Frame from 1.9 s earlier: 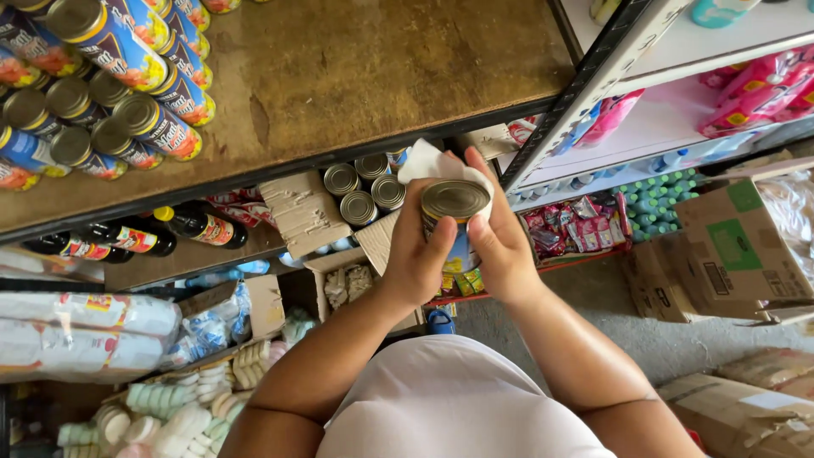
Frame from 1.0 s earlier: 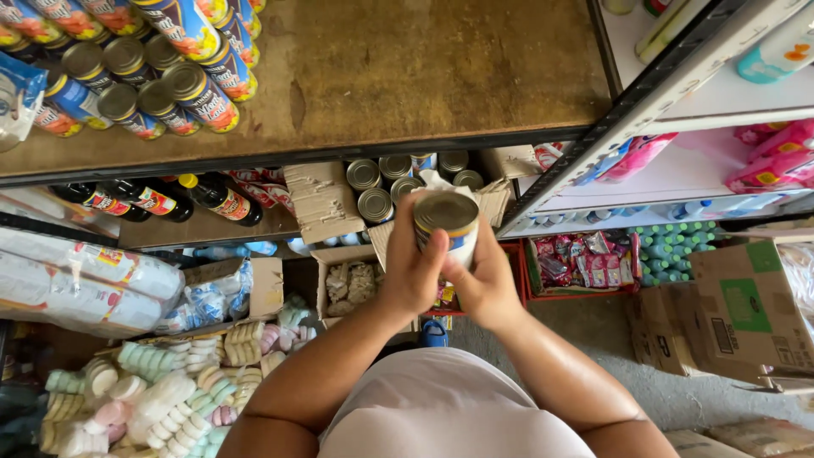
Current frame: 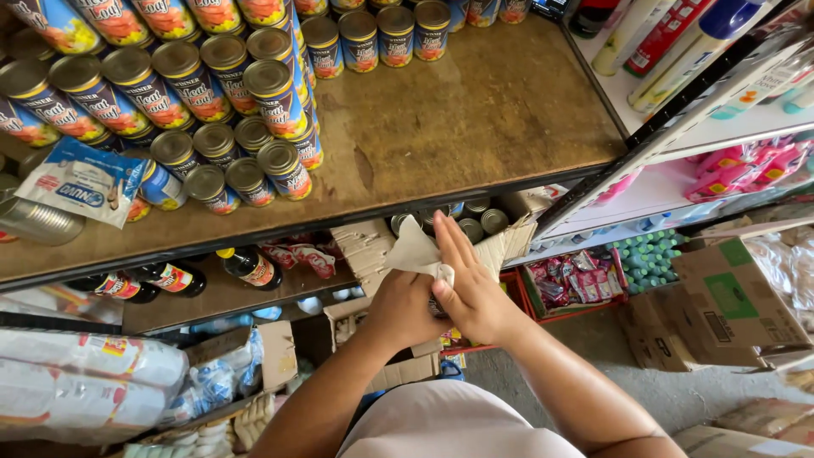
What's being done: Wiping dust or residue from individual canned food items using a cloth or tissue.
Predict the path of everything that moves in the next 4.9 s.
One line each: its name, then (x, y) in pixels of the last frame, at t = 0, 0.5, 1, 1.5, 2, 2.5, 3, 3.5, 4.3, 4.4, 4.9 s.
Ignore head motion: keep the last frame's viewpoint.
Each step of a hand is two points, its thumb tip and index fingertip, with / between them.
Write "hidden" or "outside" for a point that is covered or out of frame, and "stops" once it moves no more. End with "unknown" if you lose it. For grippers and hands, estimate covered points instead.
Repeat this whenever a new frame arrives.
blue-labelled meat loaf can: (435, 303) (403, 290) (407, 297) (430, 310) (480, 284) (515, 287) (511, 285) (473, 306) (427, 317) (421, 320) (403, 322)
white wet wipe: (420, 254) (389, 263) (415, 271) (456, 308) (512, 291) (543, 293) (545, 299) (493, 290) (436, 306) (425, 311) (403, 322)
left hand: (453, 315)/(436, 294) (431, 304)/(417, 269) (435, 316)/(431, 272) (463, 346)/(465, 289) (506, 314)/(495, 257) (550, 285)/(538, 252) (540, 301)/(520, 255) (511, 330)/(498, 274) (440, 358)/(444, 296) (436, 356)/(441, 293) (416, 353)/(435, 292)
right hand: (438, 283)/(437, 221) (409, 355)/(407, 262) (418, 329)/(423, 263) (468, 374)/(447, 327) (492, 317)/(509, 268) (557, 359)/(531, 272) (548, 331)/(529, 289) (526, 311)/(494, 215) (495, 273)/(442, 238) (482, 301)/(437, 247) (414, 365)/(424, 286)

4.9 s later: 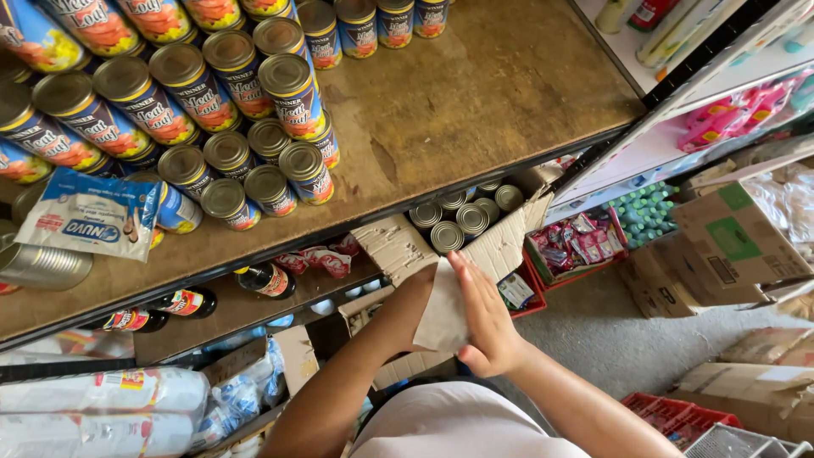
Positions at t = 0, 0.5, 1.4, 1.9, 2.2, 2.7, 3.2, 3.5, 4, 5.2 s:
blue-labelled meat loaf can: (432, 309) (456, 270) (538, 255) (559, 268) (577, 246) (583, 266) (560, 267) (523, 274) (473, 289) (422, 281)
white wet wipe: (444, 309) (475, 298) (565, 253) (593, 256) (608, 266) (604, 258) (591, 269) (545, 267) (498, 285) (437, 295)
left hand: (450, 338)/(460, 274) (482, 279)/(481, 251) (559, 269)/(546, 221) (599, 283)/(564, 233) (595, 261)/(579, 216) (624, 276)/(593, 226) (595, 273)/(564, 228) (569, 283)/(532, 232) (518, 298)/(488, 243) (456, 323)/(441, 253)
right hand: (463, 351)/(458, 270) (482, 344)/(474, 271) (558, 290)/(549, 229) (598, 303)/(571, 246) (601, 287)/(605, 243) (612, 297)/(585, 287) (598, 307)/(570, 291) (554, 309)/(525, 257) (500, 330)/(477, 285) (421, 320)/(441, 257)

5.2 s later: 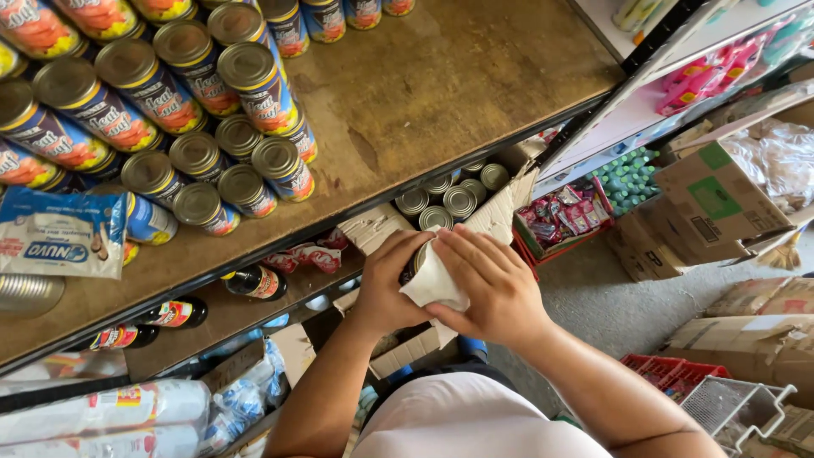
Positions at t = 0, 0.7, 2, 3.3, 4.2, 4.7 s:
blue-labelled meat loaf can: (420, 267) (499, 267) (517, 230) (441, 293) (448, 273) (417, 268)
white wet wipe: (436, 280) (531, 288) (571, 247) (453, 293) (489, 291) (449, 271)
left hand: (457, 307)/(437, 238) (522, 289)/(527, 234) (495, 240)/(485, 197) (439, 254)/(455, 238) (450, 297)/(464, 249) (412, 289)/(419, 250)
right hand: (422, 306)/(437, 241) (524, 311)/(511, 289) (571, 273)/(580, 215) (473, 306)/(457, 237) (499, 309)/(502, 279) (442, 289)/(462, 252)

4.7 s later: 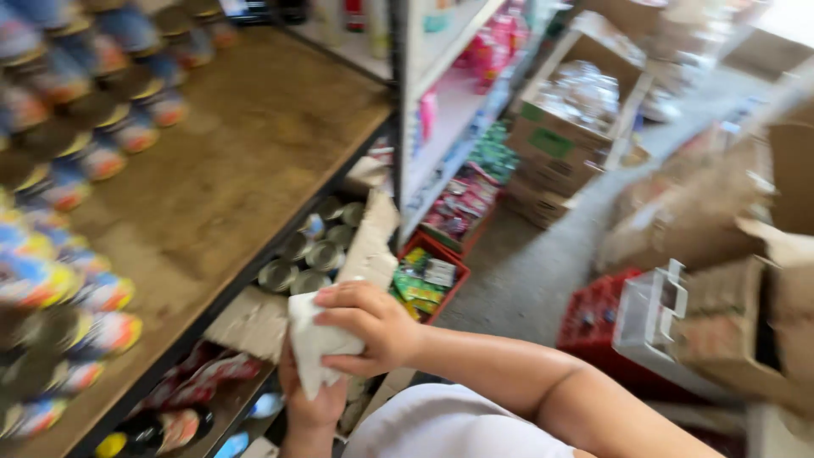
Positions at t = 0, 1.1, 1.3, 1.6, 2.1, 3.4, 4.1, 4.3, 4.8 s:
blue-labelled meat loaf can: (312, 337) (364, 254) (374, 256) (412, 271) (405, 227) (393, 256) (375, 270) (347, 291) (346, 320)
white wet wipe: (318, 338) (371, 241) (391, 263) (428, 280) (416, 212) (419, 248) (408, 267) (384, 297) (361, 311)
left hand: (313, 362)/(308, 318) (376, 267)/(348, 216) (398, 274)/(318, 194) (432, 298)/(370, 185) (411, 230)/(387, 209) (418, 269)/(378, 239) (372, 279)/(354, 258) (336, 311)/(321, 285) (317, 331)/(319, 304)
right hand: (322, 358)/(319, 315) (380, 275)/(374, 233) (367, 273)/(354, 234) (420, 290)/(384, 269) (399, 225)/(389, 195) (407, 256)/(373, 244) (426, 304)/(420, 233) (418, 330)/(371, 272) (379, 342)/(347, 285)

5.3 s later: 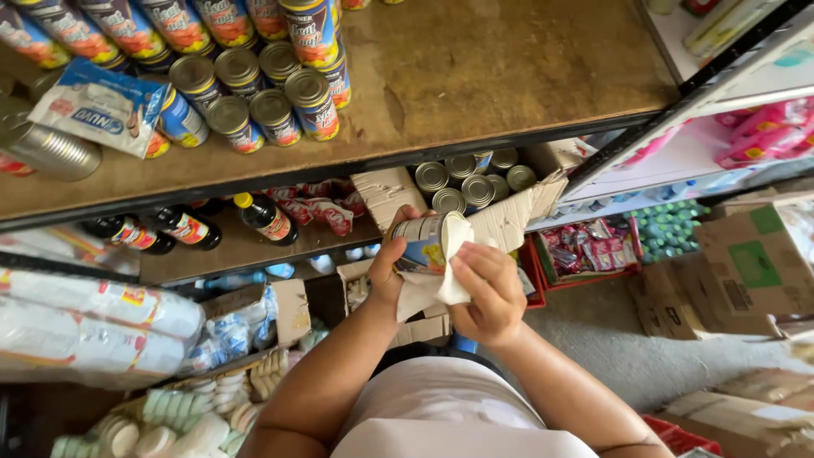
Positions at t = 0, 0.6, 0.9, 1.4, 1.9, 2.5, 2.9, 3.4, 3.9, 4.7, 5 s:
blue-labelled meat loaf can: (424, 246) (423, 267) (402, 286) (443, 309) (502, 292) (590, 269) (604, 244) (622, 223) (568, 213) (438, 228) (438, 258)
white wet wipe: (449, 265) (432, 276) (410, 307) (438, 344) (524, 293) (605, 280) (619, 255) (652, 232) (586, 231) (451, 251) (449, 259)
left hand: (403, 242)/(413, 215) (410, 256)/(429, 237) (398, 307)/(416, 254) (441, 327)/(454, 267) (512, 310)/(511, 260) (609, 297)/(588, 223) (627, 271)/(617, 231) (652, 255)/(621, 192) (595, 234)/(557, 179) (446, 241)/(447, 206) (437, 250)/(467, 230)
right hand: (439, 284)/(449, 264) (424, 316)/(441, 257) (447, 323)/(431, 235) (431, 404)/(437, 383) (537, 271)/(518, 233) (591, 308)/(619, 289) (603, 297)/(623, 278) (675, 230)/(638, 186) (598, 234)/(592, 182) (464, 252)/(475, 193) (458, 251)/(444, 222)

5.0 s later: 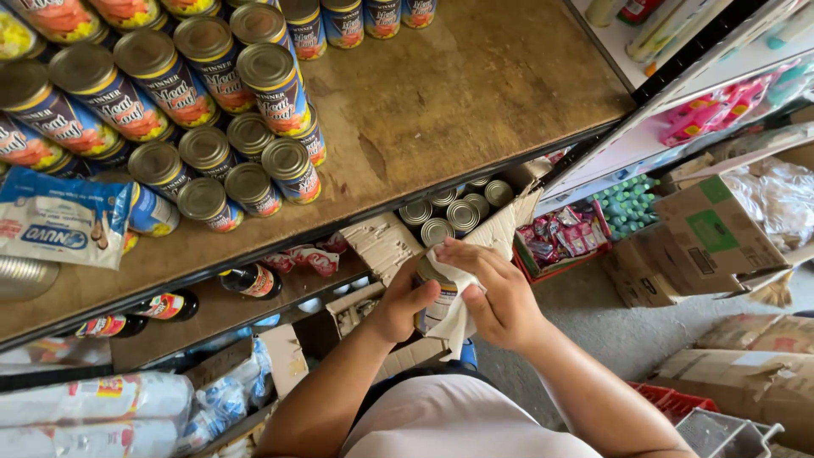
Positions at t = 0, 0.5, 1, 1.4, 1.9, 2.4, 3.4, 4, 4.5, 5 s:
blue-labelled meat loaf can: (436, 293) (413, 337) (397, 356) (468, 266) (569, 253) (589, 229) (615, 227) (547, 225) (451, 243) (422, 254)
white wet wipe: (455, 299) (428, 339) (421, 359) (478, 282) (587, 264) (600, 261) (655, 244) (553, 264) (496, 265) (437, 292)
left hand: (434, 285)/(457, 256) (412, 321)/(440, 295) (383, 346)/(430, 309) (455, 293)/(477, 247) (598, 280)/(577, 241) (578, 225)/(579, 204) (655, 255)/(609, 208) (545, 215)/(551, 216) (433, 250)/(462, 235) (395, 257)/(439, 262)
right hand: (466, 291)/(440, 259) (432, 354)/(410, 312) (443, 372)/(392, 343) (492, 290)/(475, 253) (616, 245)/(570, 243) (603, 254)/(622, 211) (728, 258)/(649, 212) (539, 283)/(568, 235) (494, 288)/(489, 233) (433, 328)/(429, 281)

